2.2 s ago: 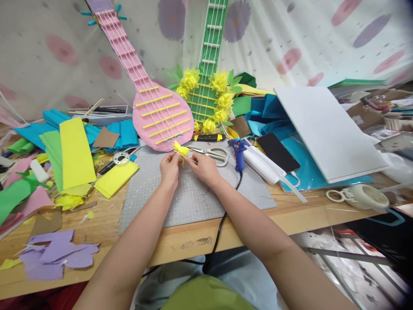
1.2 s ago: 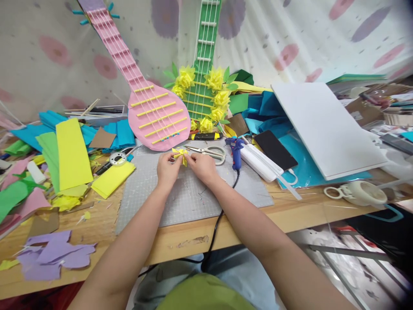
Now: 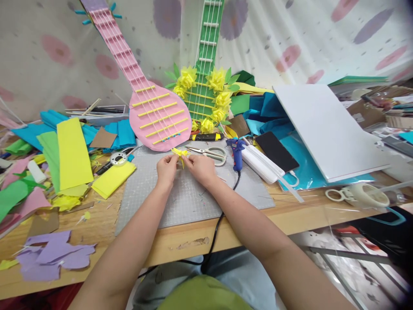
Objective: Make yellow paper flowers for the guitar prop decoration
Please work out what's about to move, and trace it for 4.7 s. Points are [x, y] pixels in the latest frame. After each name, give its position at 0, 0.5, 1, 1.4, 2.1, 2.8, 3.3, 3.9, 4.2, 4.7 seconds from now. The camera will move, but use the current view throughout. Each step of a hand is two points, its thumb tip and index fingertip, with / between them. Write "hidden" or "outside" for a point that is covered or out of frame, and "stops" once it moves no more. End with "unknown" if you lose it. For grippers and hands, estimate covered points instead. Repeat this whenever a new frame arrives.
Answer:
yellow paper flower: [181, 153] [179, 151] [180, 151] [178, 151] [178, 153] [173, 149] [180, 151] [181, 151] [183, 152] [189, 147]
thin wooden skewer: [223, 179] [223, 175] [224, 172] [222, 172] [219, 175] [186, 148] [188, 150] [189, 149] [190, 150] [192, 149]
left hand: [180, 154]/[180, 157] [180, 154]/[178, 157] [182, 153]/[179, 156] [180, 153]/[176, 156] [178, 156]/[177, 156] [169, 152]/[170, 152] [177, 154]/[176, 150] [177, 155]/[172, 150] [178, 155]/[171, 152] [180, 152]/[182, 158]
right hand: [183, 157]/[189, 164] [181, 156]/[190, 162] [182, 154]/[191, 160] [182, 157]/[188, 162] [186, 156]/[189, 158] [190, 153]/[192, 155] [188, 157]/[189, 154] [192, 155]/[192, 154] [190, 156]/[192, 153] [194, 154]/[195, 155]

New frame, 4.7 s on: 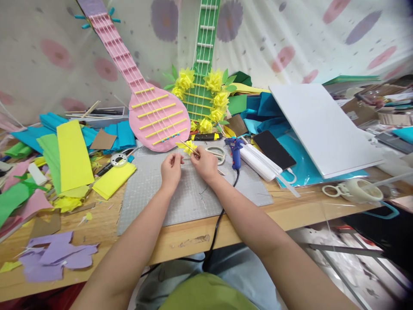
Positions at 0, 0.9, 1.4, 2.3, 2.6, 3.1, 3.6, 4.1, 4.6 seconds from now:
yellow paper flower: [188, 147] [182, 152] [181, 152] [181, 153] [183, 152] [188, 151] [189, 150] stops
thin wooden skewer: [192, 149] [221, 169] [221, 168] hidden hidden [207, 157] [207, 164] [205, 157] [206, 156]
left hand: [179, 152]/[182, 158] [180, 157]/[184, 158] [180, 158]/[182, 160] [175, 155]/[176, 157] [180, 156]/[178, 158] [185, 159]/[185, 157] [187, 159]/[187, 157] [185, 153]/[184, 153] [186, 153]/[183, 151]
right hand: [193, 154]/[194, 155] [190, 157]/[191, 157] [191, 157]/[191, 157] [188, 161]/[188, 161] [185, 164]/[186, 164] [194, 154]/[192, 144] [188, 156]/[191, 145] [190, 152]/[194, 144] [190, 150]/[197, 143]

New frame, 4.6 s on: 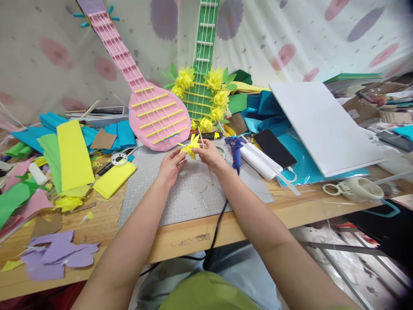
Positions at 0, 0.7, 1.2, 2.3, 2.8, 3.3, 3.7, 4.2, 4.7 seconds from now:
yellow paper flower: [192, 147] [191, 147] [190, 147] [184, 149] [184, 147] [184, 146] [180, 144] [176, 149] [175, 151]
thin wooden skewer: [206, 155] [205, 155] [205, 155] hidden [188, 154] [183, 156] stops
left hand: [186, 152]/[183, 150] [185, 151]/[181, 153] [183, 150]/[177, 150] [178, 153]/[172, 150] [182, 155]/[175, 146] [181, 154]/[175, 150] [176, 152]/[165, 154] [172, 151]/[168, 152] [171, 150]/[169, 151]
right hand: [190, 149]/[197, 142] [189, 149]/[197, 142] [189, 150]/[197, 143] [190, 147]/[190, 154] [187, 153]/[188, 162] [184, 155]/[185, 167] [183, 156]/[185, 161] [182, 158]/[184, 164] [181, 160]/[183, 161]

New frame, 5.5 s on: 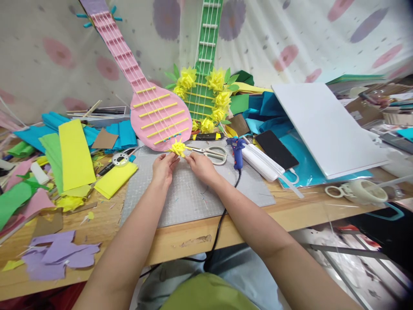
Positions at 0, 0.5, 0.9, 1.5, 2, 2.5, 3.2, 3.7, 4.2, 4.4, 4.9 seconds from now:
left hand: [174, 154]/[167, 154] [173, 153]/[162, 156] [171, 152]/[160, 154] [171, 153]/[158, 156] [170, 153]/[156, 156] [176, 155]/[161, 155] stops

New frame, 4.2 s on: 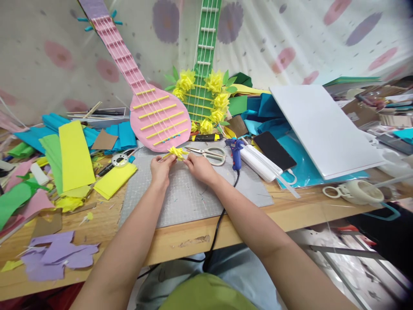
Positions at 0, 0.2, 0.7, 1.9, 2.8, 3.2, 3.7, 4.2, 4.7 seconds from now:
yellow paper flower: [177, 152] [178, 152] [175, 156] [173, 151] [189, 160] [197, 153] stops
thin wooden skewer: hidden [184, 159] [183, 161] [182, 161] [203, 152] [210, 157] [207, 159] stops
left hand: [174, 156]/[160, 157] [171, 150]/[162, 154] [169, 156]/[160, 156] [169, 155]/[157, 156] [184, 158]/[176, 154] [192, 161]/[180, 156] stops
right hand: [184, 161]/[187, 162] [185, 160]/[187, 162] [184, 163]/[186, 166] [185, 166]/[187, 164] [187, 153]/[193, 151] [195, 144]/[201, 148] [195, 145]/[197, 149] [195, 143]/[200, 149] [195, 143]/[201, 150]

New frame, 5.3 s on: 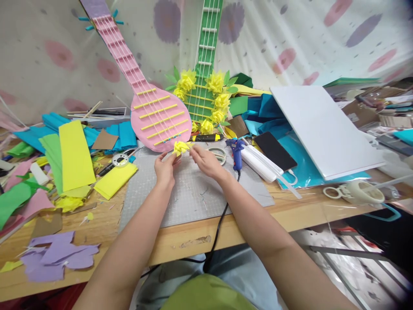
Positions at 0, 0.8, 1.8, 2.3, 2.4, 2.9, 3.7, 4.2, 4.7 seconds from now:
thin wooden skewer: [192, 148] [187, 156] stops
right hand: [190, 151]/[190, 157] [188, 159]/[189, 164] [187, 159]/[189, 164] [186, 160]/[187, 160] [186, 160]/[188, 160] [188, 159]/[190, 162] stops

